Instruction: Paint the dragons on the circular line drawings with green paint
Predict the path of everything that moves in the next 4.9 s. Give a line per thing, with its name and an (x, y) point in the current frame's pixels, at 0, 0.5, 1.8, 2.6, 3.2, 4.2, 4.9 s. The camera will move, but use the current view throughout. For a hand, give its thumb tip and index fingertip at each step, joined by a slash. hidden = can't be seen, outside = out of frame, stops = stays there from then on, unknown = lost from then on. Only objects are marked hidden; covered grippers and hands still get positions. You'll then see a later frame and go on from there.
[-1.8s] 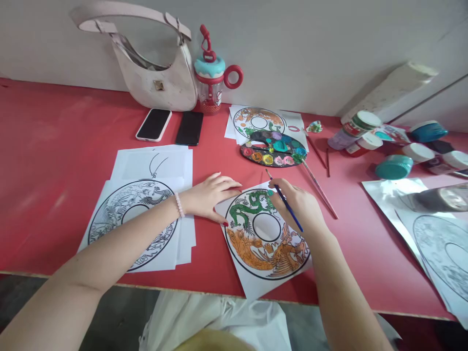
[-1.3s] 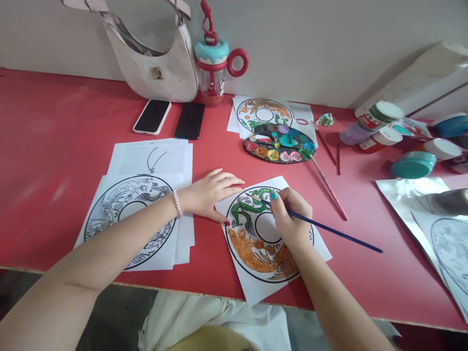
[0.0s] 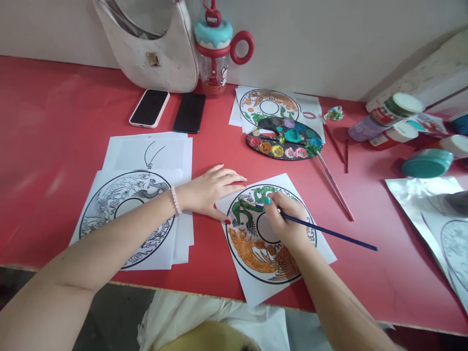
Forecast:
right hand: (264, 198)/(277, 216) (263, 197)/(277, 216) (266, 197)/(279, 216) (265, 198)/(280, 217) (267, 197)/(281, 217) stops

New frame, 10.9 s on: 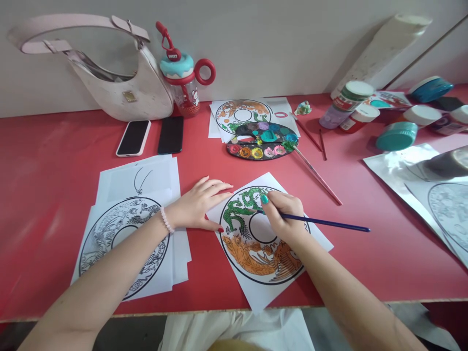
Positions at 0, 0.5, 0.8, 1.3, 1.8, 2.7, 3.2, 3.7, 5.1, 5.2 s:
blue paintbrush: (310, 219) (311, 220) (311, 224) (308, 227) (307, 228) (310, 223) (302, 221) (294, 220) (302, 222) (300, 221)
left hand: (226, 232)/(233, 195) (227, 233)/(233, 196) (227, 230)/(234, 196) (186, 160)/(181, 145) (149, 150)/(128, 134) unknown
right hand: (263, 198)/(280, 215) (266, 198)/(283, 214) (262, 198)/(281, 216) (259, 200)/(277, 218) (259, 200)/(272, 219) (262, 196)/(279, 216) (258, 197)/(277, 213) (254, 196)/(271, 211) (254, 200)/(272, 215) (252, 204)/(269, 219)

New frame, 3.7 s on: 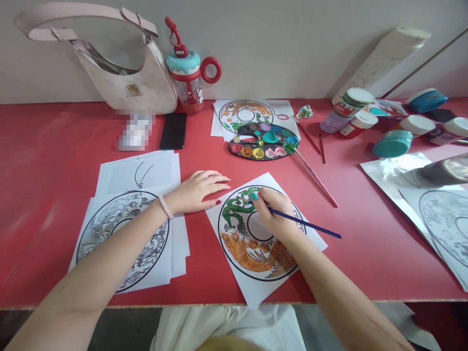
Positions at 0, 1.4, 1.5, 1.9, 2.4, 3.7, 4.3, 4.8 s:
blue paintbrush: (292, 218) (300, 220) (298, 219) (293, 226) (292, 226) stops
right hand: (254, 194)/(271, 209) (254, 198)/(271, 213) (252, 202)/(269, 217) (243, 215)/(262, 228) (243, 215)/(263, 228) (243, 217)/(262, 232) stops

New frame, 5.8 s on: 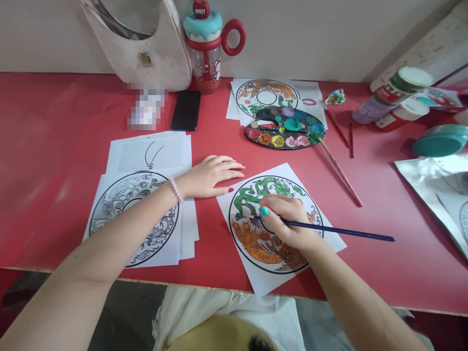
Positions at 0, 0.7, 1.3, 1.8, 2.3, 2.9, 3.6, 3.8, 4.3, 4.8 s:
blue paintbrush: (319, 227) (318, 227) (318, 229) (315, 230) (325, 217) (315, 208) stops
sheet with green and orange dragon drawing: (275, 219) (275, 219) (275, 219) (275, 219) (275, 219) (264, 222) stops
right hand: (261, 207)/(278, 225) (260, 207)/(277, 226) (259, 209)/(275, 227) (257, 211)/(274, 228) (273, 197)/(289, 218) (272, 191)/(283, 209) (269, 191)/(284, 207) (269, 190)/(284, 208) stops

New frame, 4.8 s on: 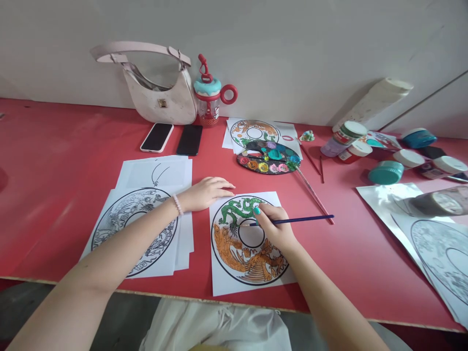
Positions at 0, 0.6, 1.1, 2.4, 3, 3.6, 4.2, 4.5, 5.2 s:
blue paintbrush: (287, 220) (287, 222) (287, 223) (289, 225) (293, 224) (297, 227) stops
right hand: (254, 208)/(267, 224) (253, 209)/(266, 226) (253, 210)/(267, 227) (252, 212)/(265, 230) (252, 212)/(265, 231) stops

